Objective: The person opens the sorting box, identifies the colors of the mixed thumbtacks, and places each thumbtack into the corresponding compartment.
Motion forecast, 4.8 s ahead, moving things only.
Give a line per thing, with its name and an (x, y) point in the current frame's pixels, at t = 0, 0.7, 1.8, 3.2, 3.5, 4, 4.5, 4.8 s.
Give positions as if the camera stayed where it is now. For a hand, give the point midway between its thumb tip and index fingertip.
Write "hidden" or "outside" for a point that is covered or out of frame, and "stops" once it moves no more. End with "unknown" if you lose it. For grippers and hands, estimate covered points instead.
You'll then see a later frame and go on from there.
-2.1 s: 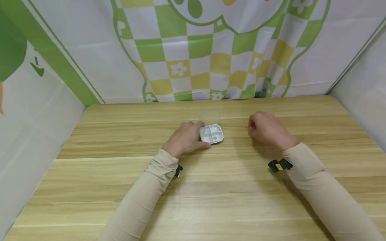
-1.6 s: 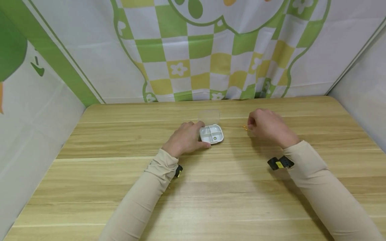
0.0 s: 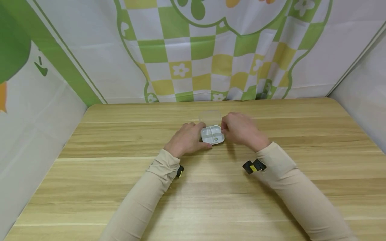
right hand: (219, 132) (215, 134) (215, 135) (216, 134) (215, 131) (216, 129) (220, 128) (224, 125)

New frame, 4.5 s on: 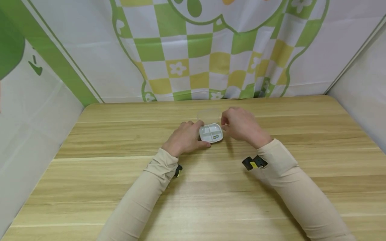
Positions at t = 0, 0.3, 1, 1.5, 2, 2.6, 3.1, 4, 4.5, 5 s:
right hand: (218, 126) (222, 124) (236, 122) (240, 121) (240, 122) (239, 125) stops

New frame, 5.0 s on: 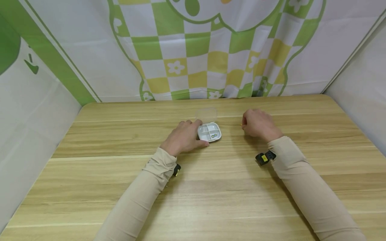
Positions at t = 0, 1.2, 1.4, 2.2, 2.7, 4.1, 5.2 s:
right hand: (238, 127) (239, 127) (239, 126) (242, 124) (243, 119) (235, 121) (215, 124)

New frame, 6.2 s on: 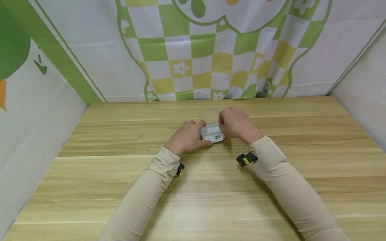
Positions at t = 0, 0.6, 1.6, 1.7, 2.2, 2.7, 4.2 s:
right hand: (218, 126) (217, 128) (214, 127) (213, 127) (217, 127) (219, 127) (222, 119)

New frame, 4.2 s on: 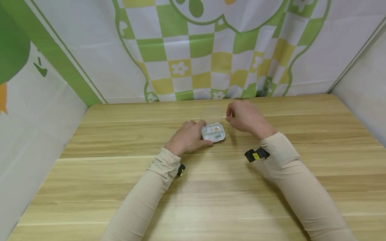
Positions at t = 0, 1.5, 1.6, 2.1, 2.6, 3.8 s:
right hand: (222, 119) (240, 116) (240, 117) (241, 120) (241, 124) (243, 125)

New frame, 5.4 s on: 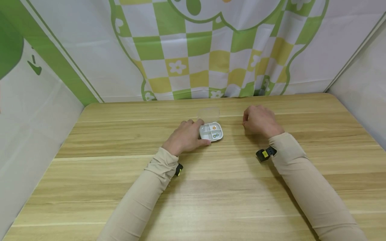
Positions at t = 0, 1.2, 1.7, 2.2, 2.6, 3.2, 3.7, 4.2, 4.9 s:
orange thumbtack: hidden hidden hidden (244, 121) (244, 119) (244, 119) (240, 119) (232, 121) (223, 124)
right hand: (239, 124) (239, 123) (240, 122) (239, 118) (239, 117) (239, 117) (236, 118) (228, 120) (219, 124)

